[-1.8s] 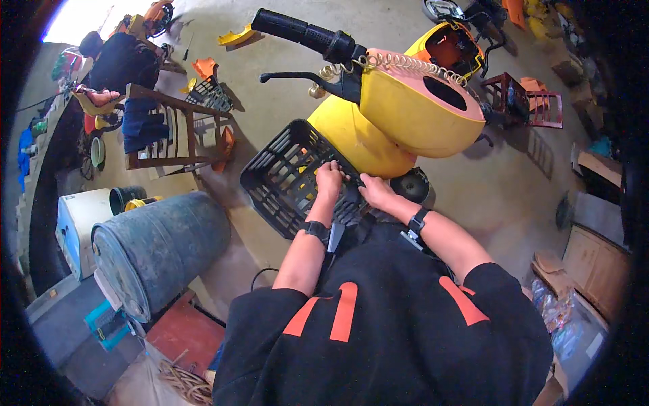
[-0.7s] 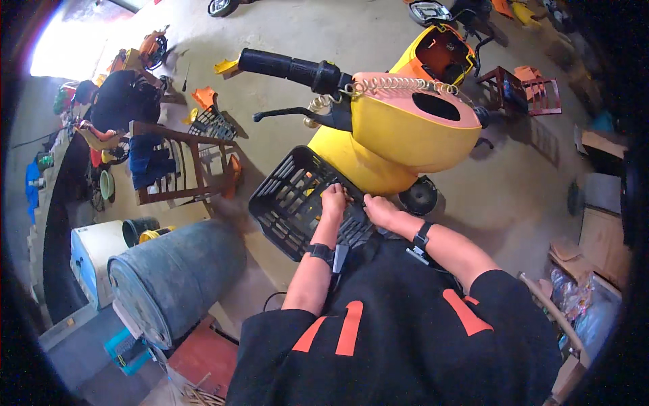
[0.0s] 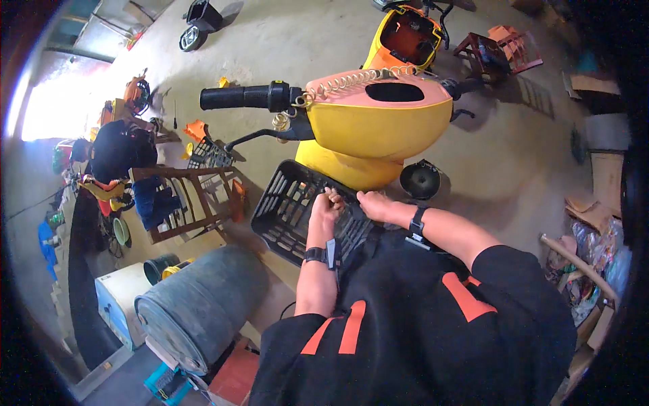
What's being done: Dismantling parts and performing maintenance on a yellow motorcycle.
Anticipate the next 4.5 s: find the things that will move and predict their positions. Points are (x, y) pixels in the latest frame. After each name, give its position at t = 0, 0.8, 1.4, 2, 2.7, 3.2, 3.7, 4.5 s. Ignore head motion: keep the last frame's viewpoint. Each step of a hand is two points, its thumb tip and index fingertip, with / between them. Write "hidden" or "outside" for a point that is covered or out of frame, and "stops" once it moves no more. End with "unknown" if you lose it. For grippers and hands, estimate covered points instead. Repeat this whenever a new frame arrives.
left hand: (328, 187)/(331, 191) (327, 185)/(336, 195) (326, 187)/(335, 195) (326, 185)/(333, 195) (317, 186)/(326, 191) (315, 185)/(323, 189) (315, 186)/(319, 188) (314, 189)/(310, 193)
right hand: (367, 205)/(365, 200) (363, 206)/(364, 202) (364, 207)/(361, 201) (364, 207)/(362, 202) (365, 208)/(361, 201) (361, 209)/(360, 204) stops

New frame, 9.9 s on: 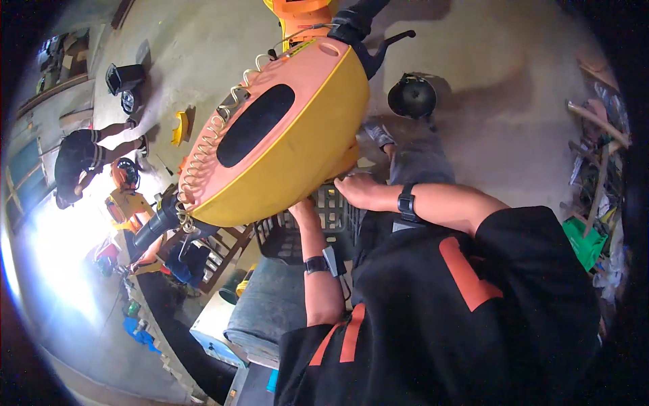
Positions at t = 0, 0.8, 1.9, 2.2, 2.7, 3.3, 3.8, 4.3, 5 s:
left hand: (296, 185)/(299, 184) (292, 189)/(300, 187) (294, 186)/(299, 186) (295, 187)/(303, 193) (290, 185)/(300, 182) (292, 188)/(300, 182) (292, 187)/(304, 183) (297, 180)/(309, 183) (302, 175)/(311, 175)
right hand: (349, 191)/(340, 180) (345, 195)/(343, 189) (350, 189)/(346, 182) (350, 190)/(347, 183) (351, 188)/(346, 179) (353, 192)/(345, 182) (354, 191)/(349, 184) (349, 182)/(353, 178) (348, 179)/(355, 171)

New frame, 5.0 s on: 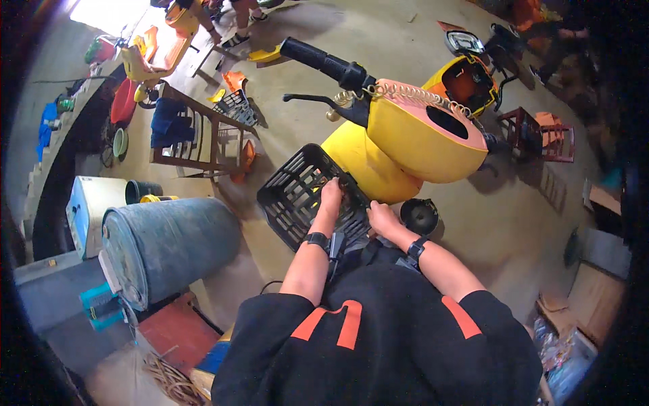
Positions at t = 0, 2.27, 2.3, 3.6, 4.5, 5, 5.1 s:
black plastic basket: (310, 198) (310, 201) (309, 202) (312, 202) (315, 213) stops
small dark bolt: hidden (324, 217) (324, 218) hidden (348, 278) (425, 271) hidden
left hand: (338, 176)/(340, 183) (323, 207)/(328, 211) (320, 209)/(326, 213) (279, 270)/(283, 266) (349, 265)/(364, 271) (426, 264)/(433, 269) (424, 261)/(427, 263)
right hand: (368, 209)/(376, 210) (368, 210)/(375, 210) (368, 210)/(375, 210) (367, 212)/(372, 211) (437, 274)/(435, 273) (452, 291)/(448, 292) (454, 290)/(450, 292)

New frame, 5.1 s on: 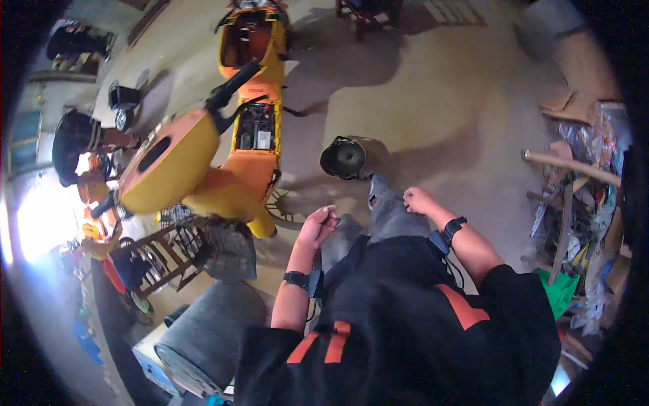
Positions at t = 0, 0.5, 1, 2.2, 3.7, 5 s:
left hand: (326, 209)/(336, 207) (342, 180)/(339, 183) (339, 169)/(336, 167) (345, 169)/(342, 171) (247, 284)/(254, 285) (214, 243)/(213, 242)
right hand: (406, 198)/(406, 201) (382, 200)/(383, 198) (379, 199)/(378, 199) (385, 193)/(384, 192) (286, 280)/(284, 273) (254, 291)/(257, 288)

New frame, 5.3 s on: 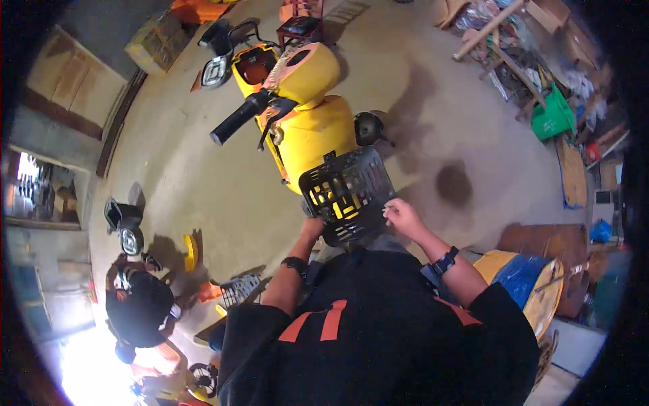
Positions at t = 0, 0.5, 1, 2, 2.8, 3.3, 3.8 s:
black plastic basket: (347, 196) (346, 185) (348, 179) (344, 184) stops
small metal bolt: (386, 209) (352, 176) hidden hidden hidden hidden hidden
left hand: (327, 216)/(324, 223) (321, 207)/(326, 216) (322, 210)/(324, 218) (323, 219)/(323, 225) (327, 228)/(318, 227) (329, 228)/(326, 240) (326, 222)/(321, 238)
right hand: (388, 211)/(387, 208) (354, 177)/(353, 178) (330, 169)/(331, 172) (327, 165)/(327, 167) (333, 169)/(333, 173) (339, 174)/(339, 171) (339, 177)/(342, 175)

